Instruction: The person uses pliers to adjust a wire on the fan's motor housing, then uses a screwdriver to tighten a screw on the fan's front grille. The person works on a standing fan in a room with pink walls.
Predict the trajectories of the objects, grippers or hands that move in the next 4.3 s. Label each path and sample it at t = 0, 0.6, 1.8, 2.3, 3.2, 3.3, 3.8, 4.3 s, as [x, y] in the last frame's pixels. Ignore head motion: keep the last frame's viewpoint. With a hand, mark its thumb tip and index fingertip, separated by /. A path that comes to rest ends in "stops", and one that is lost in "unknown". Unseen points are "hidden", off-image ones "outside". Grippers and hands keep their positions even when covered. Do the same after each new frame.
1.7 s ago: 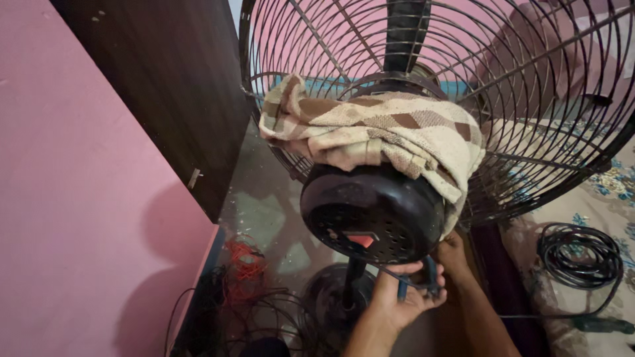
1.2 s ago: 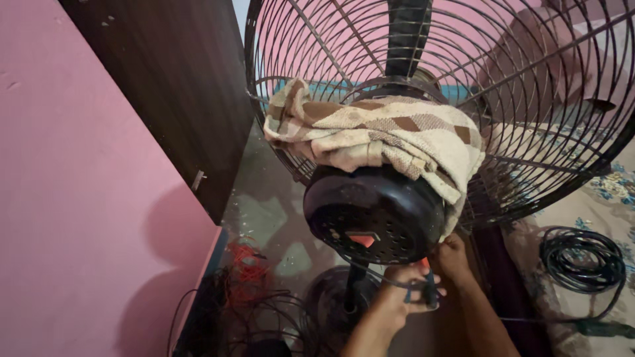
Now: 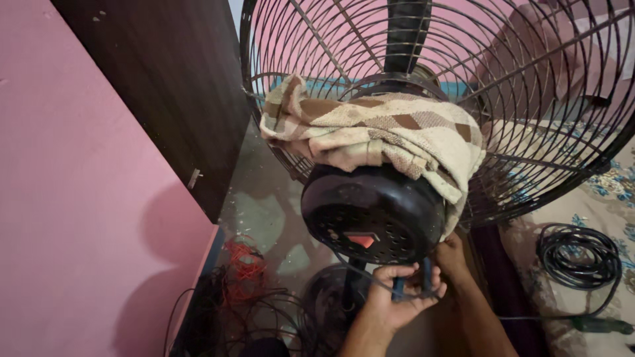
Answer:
left hand: [408, 268]/[416, 265] [418, 266]/[419, 264] [404, 281]/[415, 269] [403, 265]/[424, 264] [423, 257]/[424, 264] [419, 257]/[424, 266] [401, 258]/[425, 263] [399, 255]/[427, 260]

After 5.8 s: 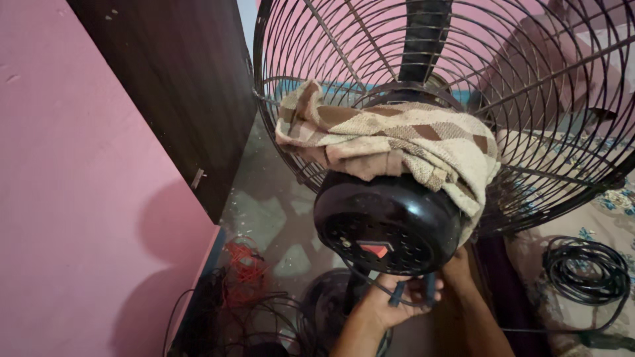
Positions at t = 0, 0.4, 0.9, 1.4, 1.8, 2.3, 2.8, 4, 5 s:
left hand: [414, 268]/[428, 271] [428, 262]/[423, 271] [406, 267]/[416, 277] [407, 266]/[429, 269] [407, 270]/[433, 268] [428, 263]/[437, 273] [417, 269]/[424, 277] [428, 270]/[434, 284] [400, 262]/[430, 268]

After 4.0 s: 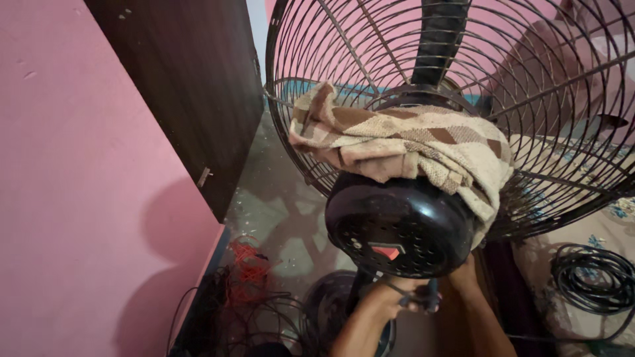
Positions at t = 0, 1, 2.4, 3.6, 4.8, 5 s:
left hand: [433, 273]/[438, 287] [405, 264]/[435, 272] [413, 271]/[424, 279] [416, 270]/[426, 271] [402, 258]/[428, 266] [419, 262]/[436, 273]
right hand: [441, 246]/[445, 232] [438, 249]/[440, 233] [437, 246]/[440, 234] [441, 242]/[434, 239] [440, 246]/[436, 242] [443, 249]/[437, 245]

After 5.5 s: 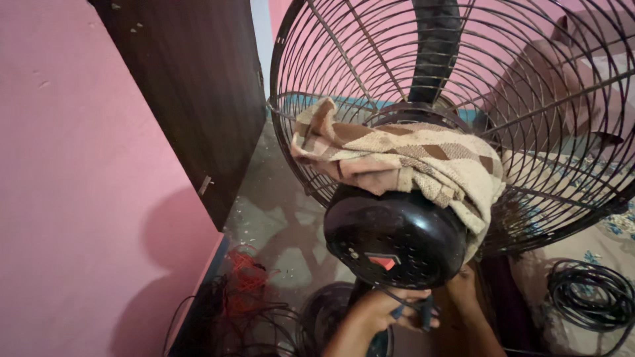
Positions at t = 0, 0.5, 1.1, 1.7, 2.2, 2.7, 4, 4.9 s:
blue and orange handled pliers: [414, 305] [416, 305] [419, 310] [421, 314] [418, 315] [420, 307] [414, 325] outside
black power cord: [419, 305] [419, 305] [419, 305] [419, 305] [419, 305] [419, 305] [419, 305] [467, 298]
left hand: [426, 290]/[430, 293] [406, 276]/[439, 281] [411, 291]/[438, 283] [418, 300]/[439, 290] [399, 280]/[436, 286] [415, 280]/[433, 281] [425, 339]/[414, 336] outside
right hand: [440, 258]/[437, 254] [439, 261]/[440, 251] [442, 261]/[445, 248] [442, 263]/[447, 246] [442, 265]/[449, 245] [442, 267]/[442, 256] [446, 276]/[447, 274] outside/[532, 340]

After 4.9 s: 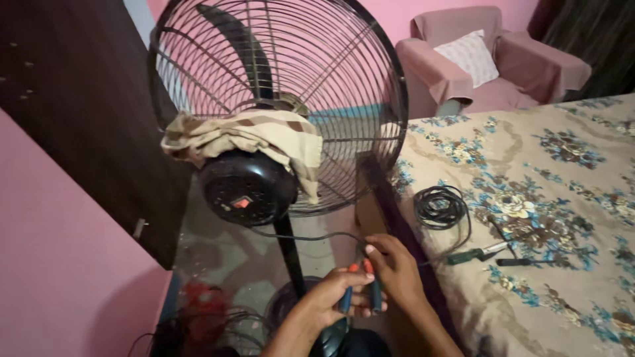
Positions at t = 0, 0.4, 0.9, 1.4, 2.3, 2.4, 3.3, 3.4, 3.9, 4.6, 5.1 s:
blue and orange handled pliers: [361, 277] [386, 311] [465, 283] [524, 273] [513, 285] [513, 285] hidden hidden hidden hidden hidden
beige and brown checked cloth: [253, 139] [253, 139] [253, 139] [253, 139] [253, 139] [253, 139] [253, 139] [253, 139] [246, 140] [356, 112] [436, 161]
metal T-handle socket wrench: [501, 236] [501, 236] [501, 236] [501, 236] [532, 210] [542, 208] [313, 240] [304, 239] [238, 216] [205, 142] [262, 111]
black power cord: [352, 237] [366, 232] [348, 249] stops
left hand: [369, 274]/[374, 276] [389, 299]/[391, 296] [473, 295]/[459, 289] [524, 304]/[514, 280] [472, 274]/[470, 261] [475, 277]/[471, 262] [287, 257]/[274, 236] [276, 257]/[255, 230] [213, 227]/[244, 230] [195, 163]/[212, 157] [262, 113]/[273, 108]
right hand: [371, 250]/[371, 241] [407, 246]/[397, 232] [489, 259]/[493, 237] [550, 267]/[548, 261] [548, 202]/[553, 202] [560, 203]/[576, 199] [355, 225]/[359, 216] [345, 221]/[347, 209] [240, 164]/[250, 117] [369, 131]/[367, 94] [432, 173]/[428, 140]

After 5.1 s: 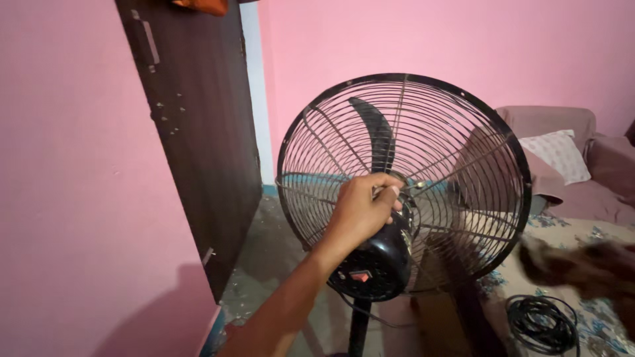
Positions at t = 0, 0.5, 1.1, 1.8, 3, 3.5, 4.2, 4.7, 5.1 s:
beige and brown checked cloth: [570, 266] [608, 349] [612, 354] hidden hidden hidden hidden hidden hidden
black pedestal fan: [385, 198] [385, 198] [385, 198] [385, 198] [381, 195] [367, 194] [378, 197] [370, 219] [376, 224]
metal T-handle socket wrench: [395, 187] [394, 199] [394, 189] [360, 155] [324, 168] [316, 182] [339, 200] [382, 191] [420, 182]
left hand: [393, 189]/[401, 184] [394, 198]/[400, 202] [400, 188]/[401, 190] [358, 165]/[363, 149] [323, 173]/[328, 170] [317, 182]/[325, 185] [347, 201]/[363, 205] [452, 247]/[458, 253] [425, 201]/[436, 212]
right hand: [563, 278]/[559, 240] [571, 334]/[575, 303] [416, 224]/[422, 201] [416, 221]/[415, 199] [397, 213]/[432, 201] [355, 246]/[381, 211] [425, 254]/[423, 219] [505, 241]/[464, 227] [453, 237]/[455, 220]

